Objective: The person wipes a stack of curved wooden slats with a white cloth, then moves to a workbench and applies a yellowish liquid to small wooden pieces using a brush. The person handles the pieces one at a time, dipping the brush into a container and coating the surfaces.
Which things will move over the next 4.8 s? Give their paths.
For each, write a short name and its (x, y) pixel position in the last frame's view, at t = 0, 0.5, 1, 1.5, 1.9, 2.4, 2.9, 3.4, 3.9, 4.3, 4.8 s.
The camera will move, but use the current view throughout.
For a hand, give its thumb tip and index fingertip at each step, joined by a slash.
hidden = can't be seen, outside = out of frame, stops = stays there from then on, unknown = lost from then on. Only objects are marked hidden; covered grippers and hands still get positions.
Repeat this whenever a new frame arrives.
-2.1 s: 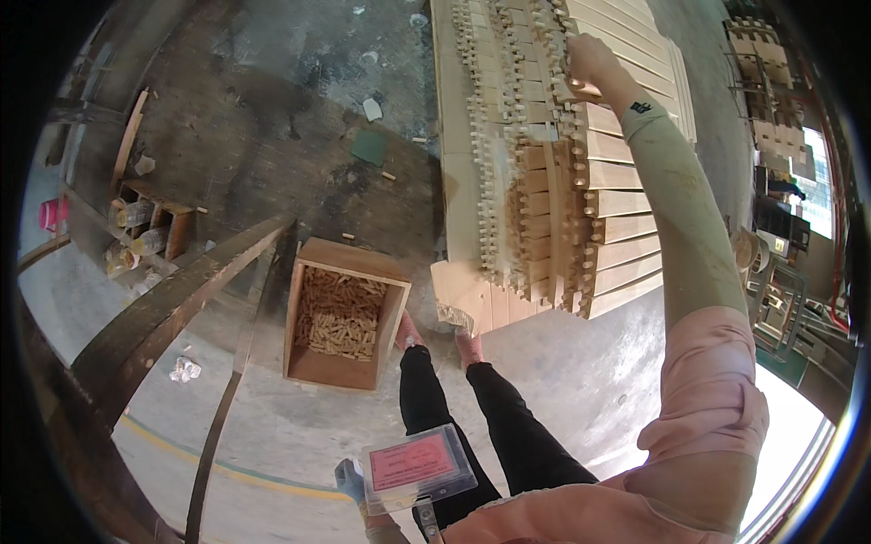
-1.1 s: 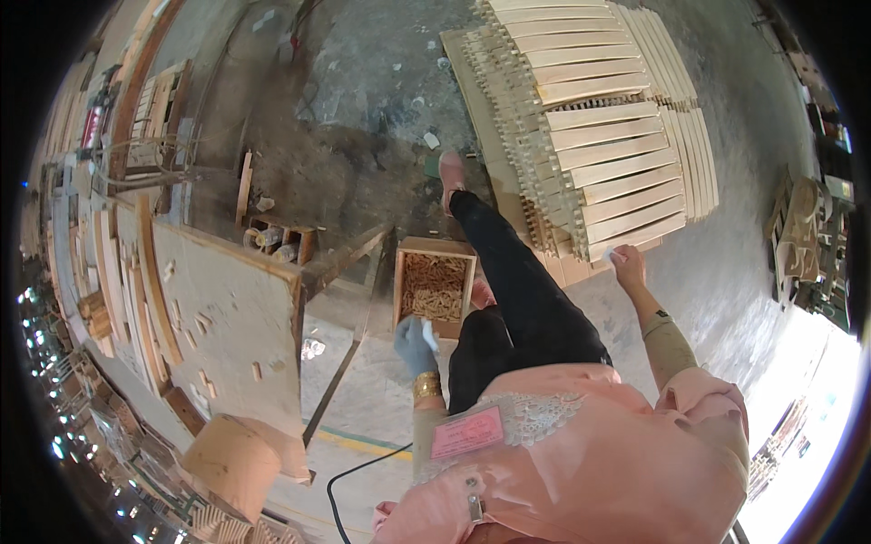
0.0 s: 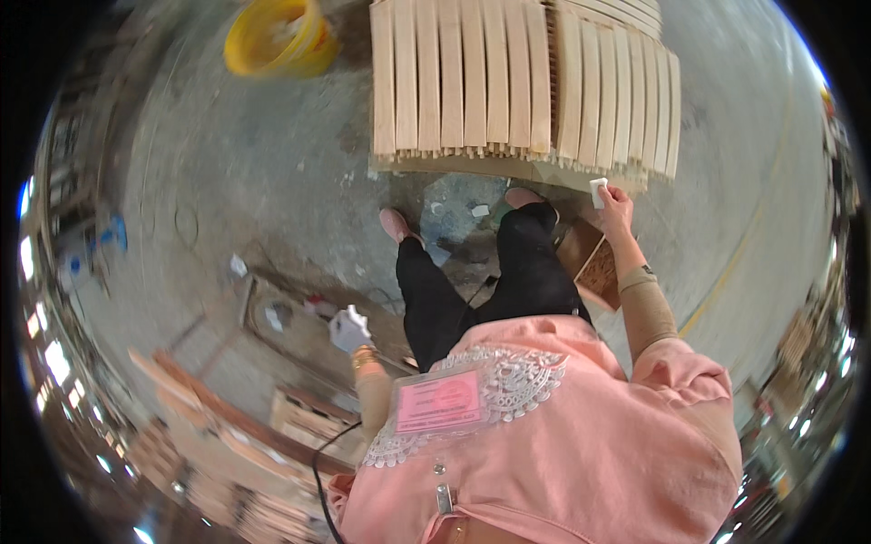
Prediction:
small white wiping cloth: (597, 192) (555, 159) (493, 157) (471, 142) (469, 163) (465, 165) (466, 172) (459, 154) (457, 145) (458, 147) (445, 174)
folded white cloth pads: (358, 320) (314, 265) (383, 226) (354, 249) (373, 206) (454, 123) (447, 113) (447, 109) (444, 107) (444, 106) (450, 102)
curved wooden slat with dowels: (472, 71) (472, 71) (472, 71) (472, 71) (480, 89) (474, 84) (461, 72) (462, 64) (462, 65) (464, 65) (471, 64)
left hand: (347, 305)/(344, 306) (308, 246)/(307, 244) (388, 209)/(386, 207) (360, 230)/(358, 229) (379, 186)/(377, 182) (478, 109)/(499, 99) (475, 103)/(492, 92) (473, 98)/(491, 89) stops
right hand: (599, 182)/(599, 182) (555, 156)/(558, 156) (504, 161)/(508, 157) (477, 146)/(475, 143) (476, 165)/(477, 161) (473, 162)/(468, 163) (478, 171)/(473, 165) (472, 153)/(469, 150) (471, 146)/(465, 143) (473, 151)/(466, 147) (450, 175)/(455, 174)

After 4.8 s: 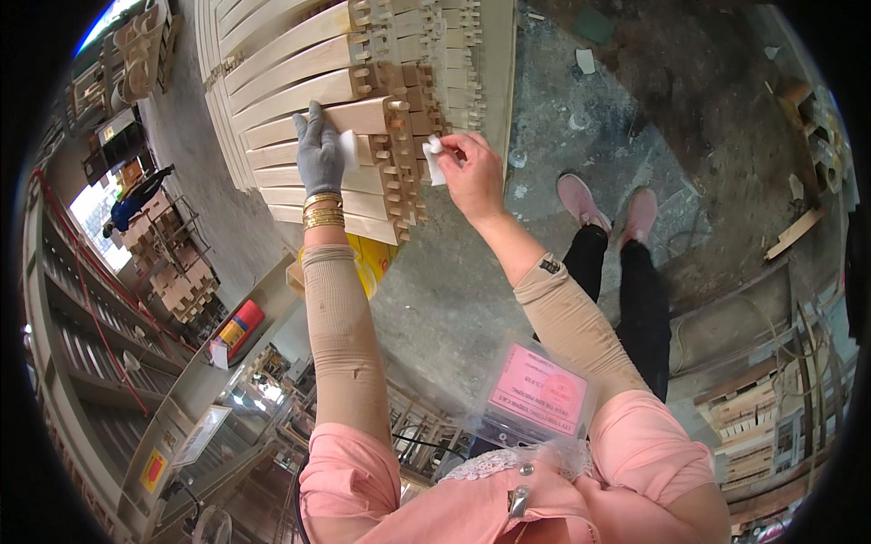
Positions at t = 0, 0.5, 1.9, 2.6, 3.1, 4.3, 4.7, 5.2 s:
small white wiping cloth: (434, 159) (406, 120) (374, 65) (426, 69) (432, 71) (422, 154) (458, 206) (452, 216)
folded white cloth pads: (347, 148) (347, 140) (344, 153) (344, 153) (343, 144) (325, 150) stops
left hand: (326, 122)/(317, 101) (323, 114)/(316, 92) (323, 124)/(314, 102) (322, 120)/(314, 99) (323, 112)/(314, 93) (315, 115)/(304, 98) stops
right hand: (436, 151)/(437, 141) (408, 119)/(417, 109) (384, 64)/(383, 59) (426, 57)/(431, 51) (422, 67)/(425, 61) (425, 138)/(426, 136) (461, 198)/(459, 199) (452, 212)/(448, 205)

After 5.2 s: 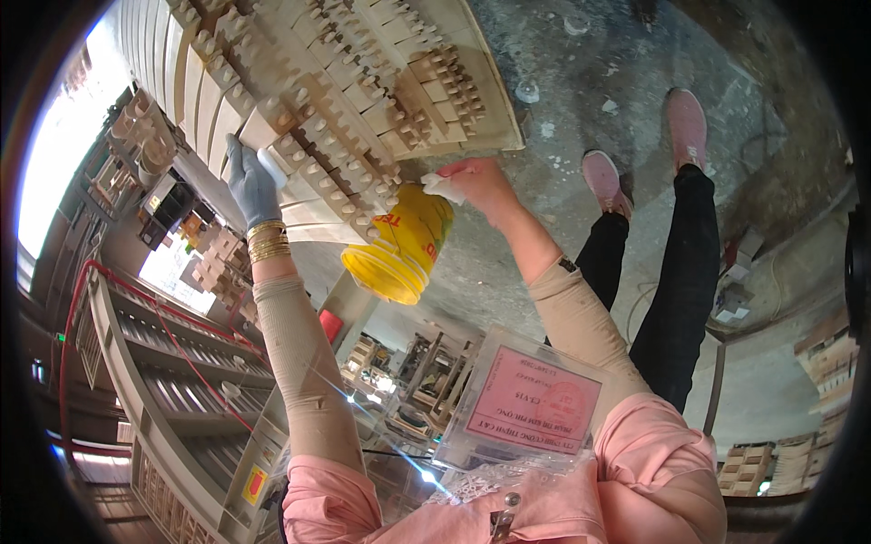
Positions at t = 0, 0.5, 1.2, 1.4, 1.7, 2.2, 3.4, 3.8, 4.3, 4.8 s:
small white wiping cloth: (441, 186) (381, 233) (387, 242) (406, 245) (409, 255) (395, 258) (329, 349) (299, 428) (248, 525) outside
folded white cloth pads: (272, 169) (277, 158) (364, 243) (371, 241) (380, 248) (354, 262) (310, 342) (292, 399) (247, 452) (249, 511)
curved wooden slat with dowels: (306, 234) (306, 234) (312, 249) (321, 245) (328, 245) (312, 256) (288, 323) (258, 400) (214, 456) (220, 513)
left hand: (243, 146)/(233, 133) (243, 144)/(237, 129) (338, 220)/(353, 215) (354, 221)/(359, 211) (387, 242)/(363, 220) (374, 255)/(339, 236) (328, 312)/(305, 313) (282, 390)/(274, 375) (222, 459)/(207, 437) (243, 514)/(224, 521)
right hand: (437, 182)/(435, 174) (375, 235)/(377, 218) (378, 224)/(389, 226) (395, 227)/(396, 224) (409, 246)/(409, 238) (377, 250)/(378, 250) (317, 347)/(315, 338) (293, 426)/(291, 420) (242, 529)/(228, 521) outside

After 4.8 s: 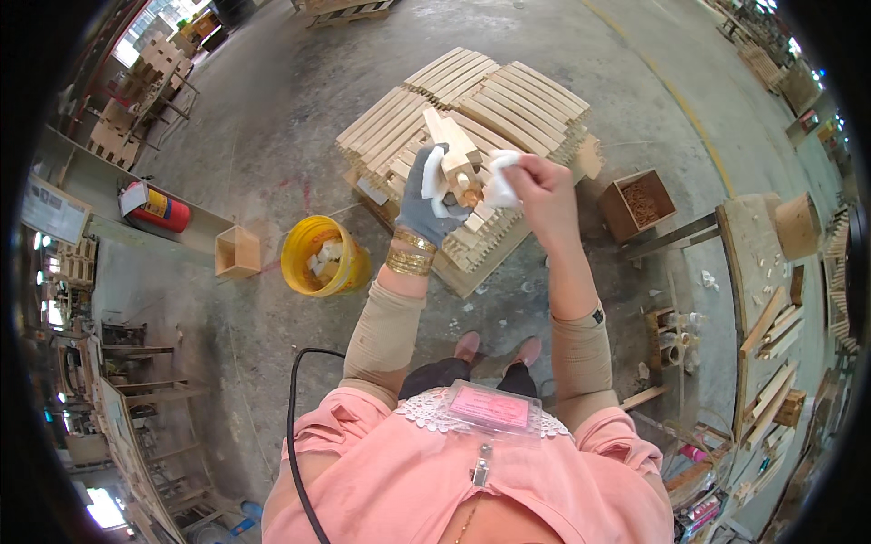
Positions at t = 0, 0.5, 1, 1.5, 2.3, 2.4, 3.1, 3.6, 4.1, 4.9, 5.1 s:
small white wiping cloth: (501, 180) (481, 196) (503, 180) (484, 196) (466, 198) (489, 187) (549, 332) (578, 381) (580, 379) (581, 374) (592, 359)
folded white cloth pads: (435, 180) (442, 179) (419, 169) (426, 169) (418, 186) (408, 189) (407, 259) (461, 243) (472, 248) (442, 246) (443, 293)
curved wooden slat with dowels: (450, 147) (456, 141) (438, 142) (403, 145) (400, 151) (392, 154) (379, 222) (418, 205) (420, 205) (430, 209) (430, 209)
left hand: (469, 186)/(455, 150) (479, 196)/(461, 151) (461, 171)/(438, 138) (467, 170)/(436, 137) (463, 186)/(413, 148) (450, 186)/(415, 154) (404, 236)/(411, 245) (452, 229)/(447, 237) (466, 232)/(448, 240) (430, 231)/(428, 238) (440, 272)/(429, 277)
right hand: (505, 172)/(501, 167) (483, 190)/(489, 187) (501, 176)/(499, 171) (492, 185)/(490, 185) (478, 179)/(472, 173) (488, 179)/(484, 167) (552, 323)/(557, 324) (582, 372)/(580, 372) (583, 371)/(583, 373) (587, 366)/(586, 368) (596, 354)/(594, 351)

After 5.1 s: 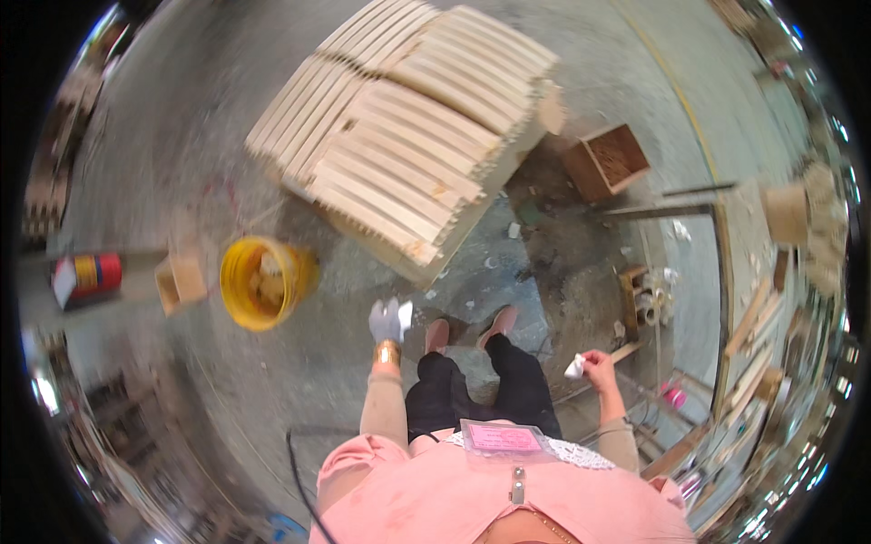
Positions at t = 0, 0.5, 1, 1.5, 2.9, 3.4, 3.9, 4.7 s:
small white wiping cloth: (576, 366) (700, 273) (755, 270) hidden (783, 150) (786, 197) (816, 273) (786, 370)
folded white cloth pads: (404, 316) (500, 252) (549, 159) outside (775, 142) (780, 193) (809, 268) (775, 388)
left hand: (396, 295)/(384, 296) (519, 228)/(506, 234) (559, 131)/(547, 146) outside unknown
right hand: (580, 360)/(578, 356) (714, 281)/(712, 272) (764, 266)/(766, 264) (771, 212)/(770, 214) (788, 141)/(783, 142) (792, 197)/(791, 204) (823, 282)/(816, 281) (788, 373)/(782, 376)

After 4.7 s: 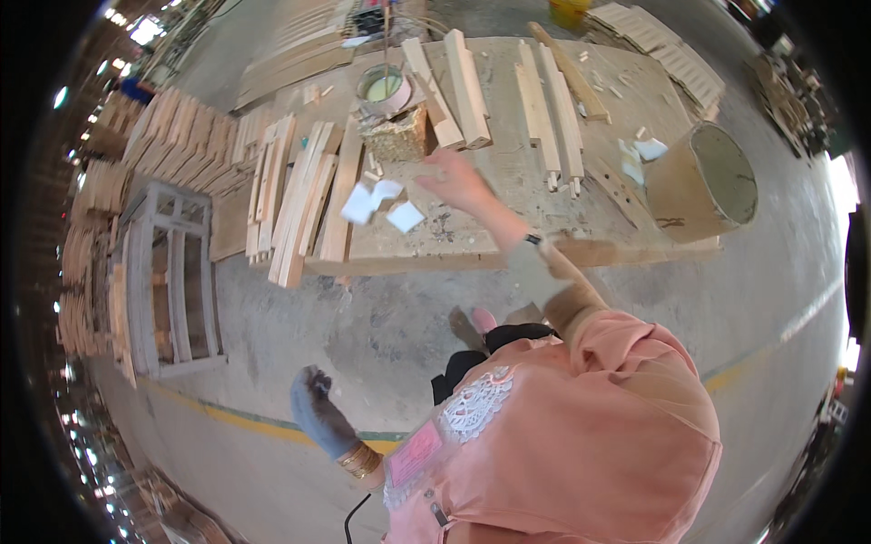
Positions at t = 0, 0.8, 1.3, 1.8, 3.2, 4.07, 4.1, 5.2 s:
pair of drilled wooden pieces: (467, 90) (461, 65) (463, 78) (482, 85) (510, 56) (525, 25) (525, 26) (546, 44)
left hand: (304, 387)/(310, 370) (340, 258)/(347, 251) (399, 242)/(401, 233) (485, 197)/(468, 155) (495, 63)/(463, 16) (559, 74)/(520, 25) (559, 76)/(521, 26) (566, 92)/(541, 37)
right hand: (419, 180)/(427, 160) (456, 122)/(489, 85) (479, 118)/(502, 75) (498, 121)/(523, 85) (710, 188)/(716, 192) (722, 100)/(719, 100) (719, 80)/(715, 79) (560, 11)/(552, 1)

